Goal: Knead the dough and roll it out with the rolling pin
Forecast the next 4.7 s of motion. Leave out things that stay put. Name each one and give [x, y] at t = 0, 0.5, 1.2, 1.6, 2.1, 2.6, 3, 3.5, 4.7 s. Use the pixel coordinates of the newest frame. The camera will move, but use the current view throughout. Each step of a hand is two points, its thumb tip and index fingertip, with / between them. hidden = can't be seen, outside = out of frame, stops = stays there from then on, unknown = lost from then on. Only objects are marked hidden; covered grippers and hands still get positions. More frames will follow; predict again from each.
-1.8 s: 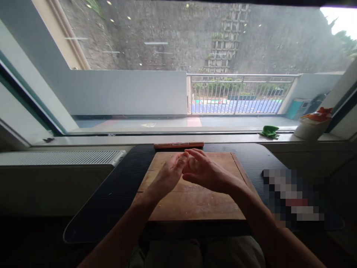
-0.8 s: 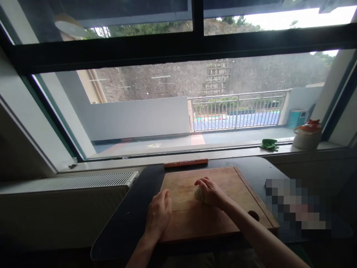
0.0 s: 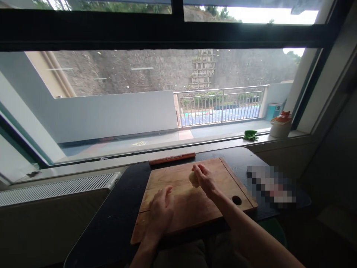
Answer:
pale ball of dough: [194, 179] [192, 195] [192, 186] [191, 205] [195, 179] [190, 194] [198, 180] [193, 197] [199, 185]
left hand: [171, 195]/[172, 187] [173, 196]/[174, 189] [171, 197]/[173, 189] [171, 197]/[173, 190] [170, 195]/[171, 187] [173, 197]/[173, 191] [172, 197]/[174, 191] [173, 196]/[173, 190] [203, 187]/[201, 180]
right hand: [197, 166]/[193, 172] [187, 189]/[190, 189] [187, 172]/[189, 181] [184, 203]/[188, 200] [201, 169]/[196, 171] [183, 188]/[189, 194] [193, 164]/[191, 172] [190, 193]/[192, 198] [202, 152]/[197, 159]

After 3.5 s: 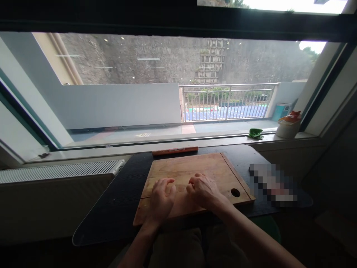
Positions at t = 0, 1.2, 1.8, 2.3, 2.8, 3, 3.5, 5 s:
pale ball of dough: [193, 189] [200, 177] [195, 177] [201, 178] [195, 178] stops
wooden rolling pin: [175, 151] [175, 151] [176, 150] [205, 144] [194, 159] [193, 167] [198, 175] [198, 165]
left hand: [174, 186]/[175, 181] [204, 180]/[202, 173] [193, 165]/[192, 160] [214, 168]/[208, 165] [184, 150]/[182, 154] [183, 160]/[177, 169] [189, 166]/[184, 170] unknown
right hand: [191, 184]/[193, 189] [206, 146]/[200, 152] [190, 151]/[187, 149] [217, 157]/[220, 155] [206, 151]/[212, 162] [208, 158]/[211, 166] [214, 168]/[215, 174] [210, 156]/[211, 159]

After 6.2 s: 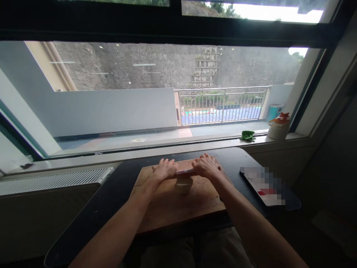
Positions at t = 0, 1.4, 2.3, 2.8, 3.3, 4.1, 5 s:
wooden rolling pin: [186, 170] [186, 173] [187, 179] [185, 175] [186, 173] [187, 175] [187, 181]
right hand: [195, 161]/[197, 165] [195, 162]/[198, 164] [197, 174]/[197, 171] [194, 164]/[196, 165] [195, 163]/[196, 164] [196, 165]/[197, 165] [197, 175]/[197, 177]

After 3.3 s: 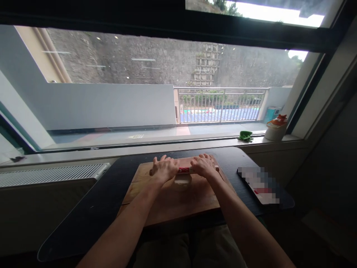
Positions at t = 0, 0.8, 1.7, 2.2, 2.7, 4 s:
wooden rolling pin: [184, 170] [185, 172] [185, 178] [183, 171] [184, 175] [185, 177]
left hand: [178, 161]/[175, 165] [177, 164]/[175, 161] [177, 177]/[175, 168] [175, 164]/[173, 160] [175, 167]/[175, 164] [178, 174]/[177, 173]
right hand: [194, 161]/[195, 163] [195, 163]/[196, 163] [195, 173]/[196, 175] [191, 161]/[191, 162] [190, 162]/[192, 166] [191, 171]/[192, 174]

